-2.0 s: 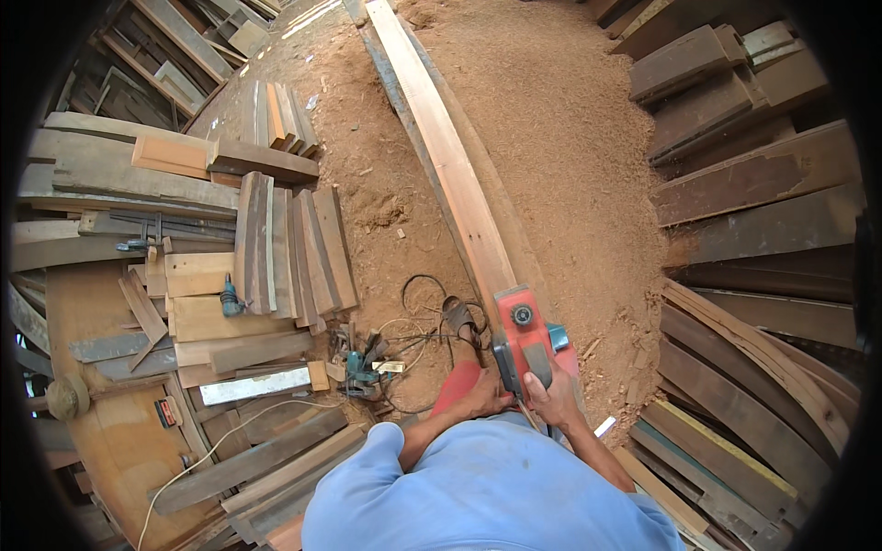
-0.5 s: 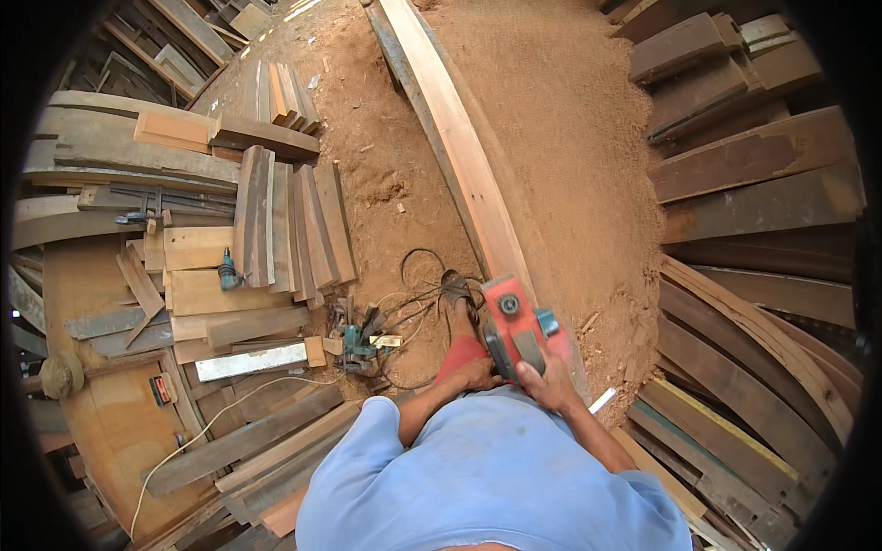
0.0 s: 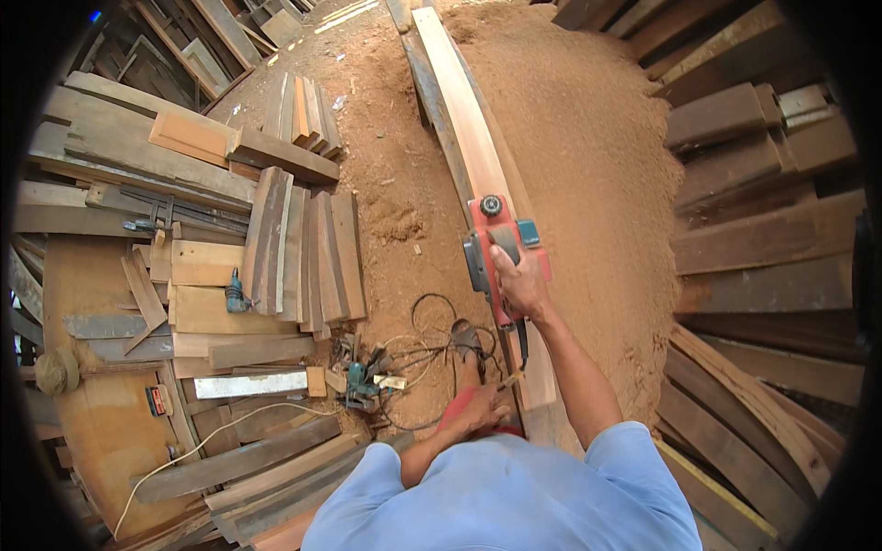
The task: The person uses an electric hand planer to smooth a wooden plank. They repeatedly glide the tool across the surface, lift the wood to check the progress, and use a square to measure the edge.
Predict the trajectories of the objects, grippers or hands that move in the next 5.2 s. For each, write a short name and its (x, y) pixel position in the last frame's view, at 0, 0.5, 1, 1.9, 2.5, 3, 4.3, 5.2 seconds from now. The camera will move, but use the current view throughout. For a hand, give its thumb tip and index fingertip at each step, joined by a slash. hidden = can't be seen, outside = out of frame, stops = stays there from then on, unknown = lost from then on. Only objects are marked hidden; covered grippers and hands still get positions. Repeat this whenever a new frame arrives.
red electric hand planer: (503, 256) (447, 97) (492, 181) (516, 245) (469, 106) (513, 273) (548, 347) (503, 204)
long pale wooden plank: (487, 179) (468, 144) (481, 170) (482, 160) (481, 163) (472, 142) stops
left hand: (508, 410)/(505, 386) (526, 373)/(502, 333) (526, 370)/(511, 331) (517, 364)/(500, 339) (525, 361)/(505, 322) (492, 346)/(496, 338) (495, 417)/(493, 406) (475, 303)/(477, 308)
right hand: (495, 246)/(497, 259) (434, 73)/(445, 97) (483, 161)/(488, 183) (509, 241)/(515, 257) (460, 75)/(468, 97) (510, 273)/(511, 275) (548, 360)/(545, 350) (495, 189)/(505, 214)

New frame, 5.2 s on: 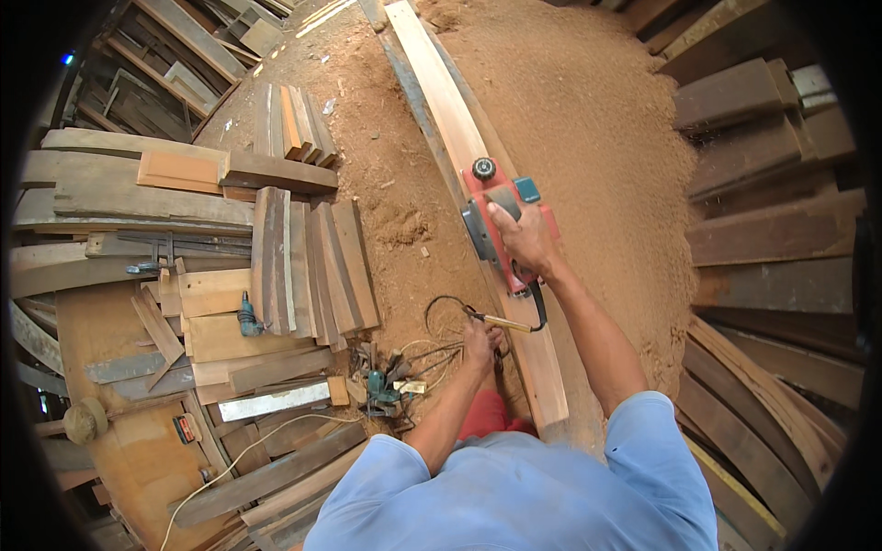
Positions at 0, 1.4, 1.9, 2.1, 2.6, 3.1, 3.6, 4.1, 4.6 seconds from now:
red electric hand planer: (502, 223) (509, 307) (420, 87) (436, 91) (512, 246) (440, 88) (480, 191) (554, 420) (528, 337)
long pale wooden plank: (466, 152) (466, 152) (442, 134) (440, 125) (433, 103) (418, 114) (445, 200) (554, 458) (554, 458)
left hand: (484, 316)/(487, 319) (457, 360)/(479, 361) (522, 341)/(498, 318) (526, 346)/(500, 314) (529, 364)/(519, 347) (530, 358)/(514, 327) (526, 352)/(516, 329) (519, 447)/(514, 430) (510, 435)/(501, 417)
right hand: (491, 208)/(505, 232) (501, 335)/(505, 322) (407, 64)/(422, 84) (421, 72)/(433, 89) (509, 263)/(515, 279) (432, 58)/(443, 76) (471, 165)/(484, 185) (544, 443)/(549, 413) (522, 335)/(528, 326)

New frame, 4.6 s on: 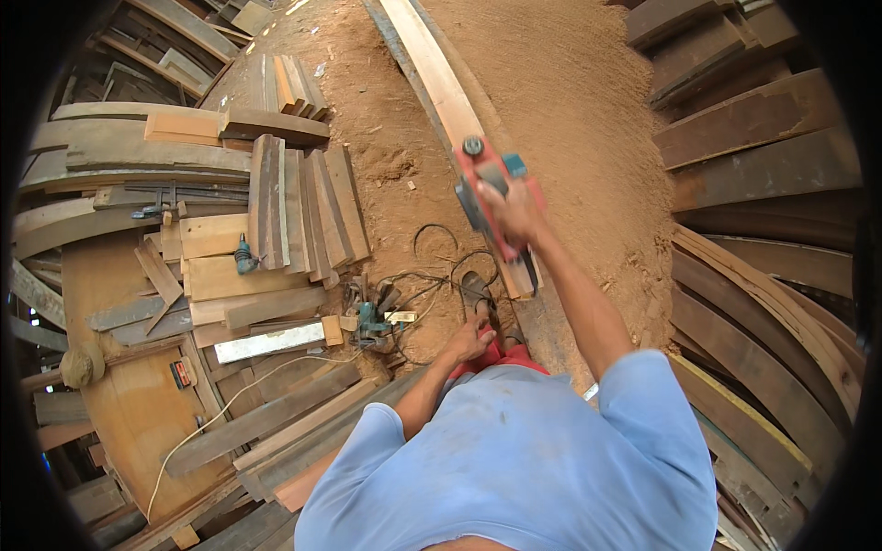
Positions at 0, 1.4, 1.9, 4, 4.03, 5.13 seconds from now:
red electric hand planer: (491, 197) (513, 179) (582, 320) (502, 334) stops
long pale wooden plank: (449, 103) (449, 103) (491, 147) (286, 97) (284, 95) (364, 77)
metal try square: hidden hidden hidden (559, 234) (554, 230) (473, 253)
left hand: (492, 332)/(484, 319) (476, 322)/(460, 298) (517, 298)/(516, 255) (508, 280)/(531, 242) (502, 280)/(526, 249) (480, 244)/(487, 253)
right hand: (483, 190)/(492, 191) (514, 154)/(515, 175) (570, 309)/(571, 306) (619, 182)/(607, 166) (604, 173)/(591, 158) (516, 284)/(553, 259)

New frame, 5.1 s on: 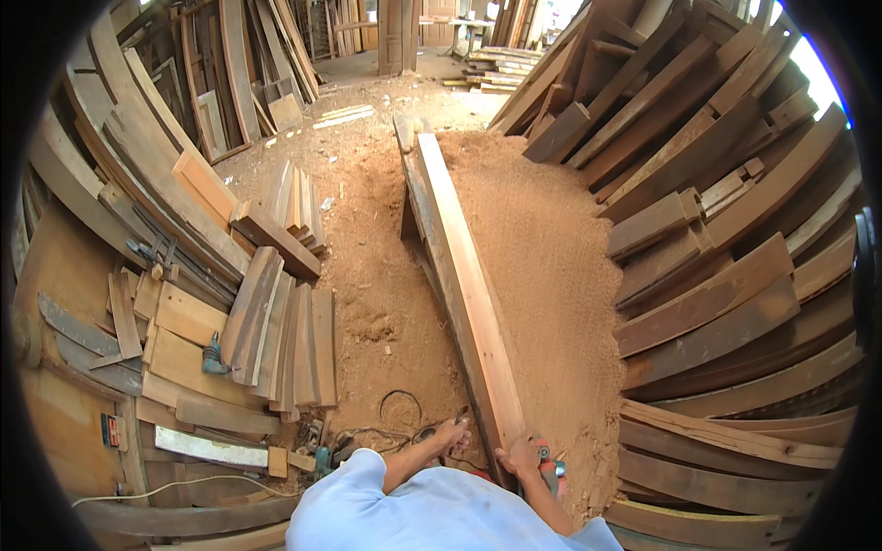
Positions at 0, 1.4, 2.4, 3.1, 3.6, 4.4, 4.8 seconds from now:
long pale wooden plank: (471, 282) (521, 219) (503, 235) (518, 236) (524, 239) (465, 236) (470, 228)
metal try square: (456, 426) (438, 348) (489, 179) (506, 195) (483, 174) (442, 143) (486, 184)
left hand: (465, 419)/(468, 427) (436, 360)/(430, 346) (440, 213)/(439, 211) (448, 208)/(448, 207) (434, 189)/(437, 190) (419, 188)/(421, 189) (419, 189)/(421, 190)
right hand: (499, 453)/(530, 434) (622, 323)/(680, 257) (554, 400)/(631, 324) (525, 437)/(616, 365) (537, 439)/(628, 367) (535, 385)/(606, 304) (570, 356)/(629, 285)

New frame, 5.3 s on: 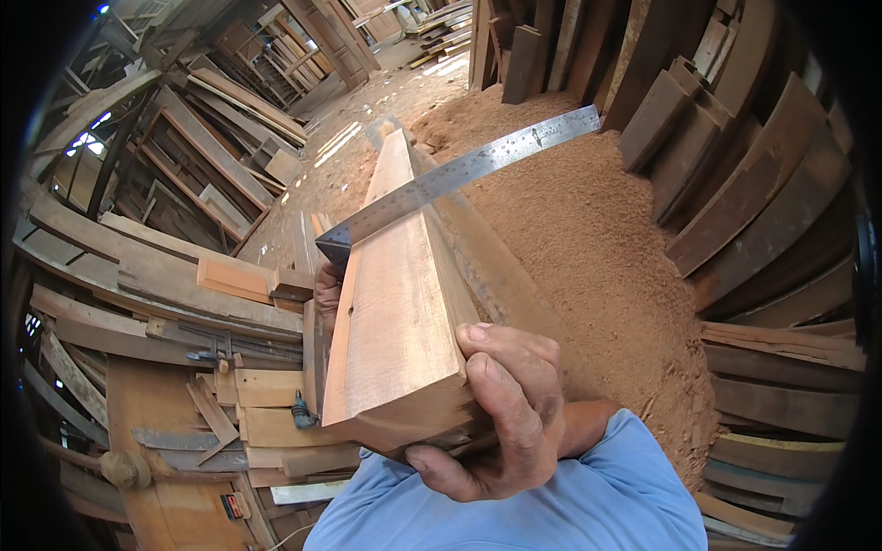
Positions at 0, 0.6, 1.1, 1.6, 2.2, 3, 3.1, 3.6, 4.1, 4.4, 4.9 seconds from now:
long pale wooden plank: (397, 262) (432, 245) (427, 211) (398, 217) (332, 253) (334, 269) (335, 263) (365, 241) (398, 259) (451, 274) (447, 301)
metal try square: (434, 185) (446, 177) (301, 282) (328, 363) hidden hidden hidden (320, 424) (342, 444) (426, 468) (430, 411)
left hand: (352, 246)/(356, 244) (378, 251)/(381, 251) (315, 311)/(321, 303) (428, 376)/(351, 329) (384, 376)/(335, 347) (369, 368)/(331, 344) (374, 363)/(336, 337) (399, 341)/(363, 311) (421, 375)/(383, 341) (492, 402)/(474, 376) (465, 404)/(487, 384)
right hand: (406, 447)/(465, 360) (454, 438)/(541, 307) (487, 357)/(605, 166) (425, 431)/(478, 312) (303, 458)/(283, 447) (314, 467)/(300, 457) (331, 479)/(313, 451) (364, 442)/(372, 335) (465, 392)/(454, 308) (550, 361)/(511, 350) (528, 405)/(500, 410)

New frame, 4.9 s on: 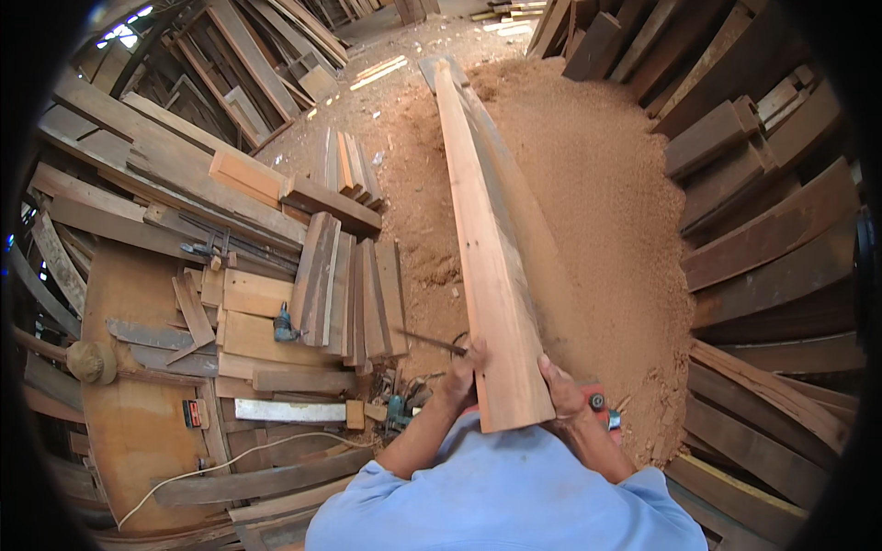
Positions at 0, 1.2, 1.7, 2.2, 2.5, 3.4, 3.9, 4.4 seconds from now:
long pale wooden plank: (485, 234) (469, 253) (508, 256) (510, 245) (511, 239) (515, 243) (523, 262) (519, 254)
metal try square: (438, 343) hidden (478, 350) (517, 359) (487, 327) (550, 330) (572, 392) (572, 378)
left hand: (479, 342)/(499, 329) (452, 345)/(491, 335) (528, 355)/(532, 346) (531, 366)/(528, 358) (487, 359)/(487, 357) (514, 352)/(513, 343) (554, 400)/(559, 391) (540, 325)/(509, 300)
right hand: (541, 357)/(509, 358) (507, 367)/(507, 358) (557, 366)/(537, 373) (545, 381)/(562, 369) (540, 397)/(569, 371) (555, 396)/(577, 375) (591, 380)/(591, 377) (580, 366)/(585, 342)

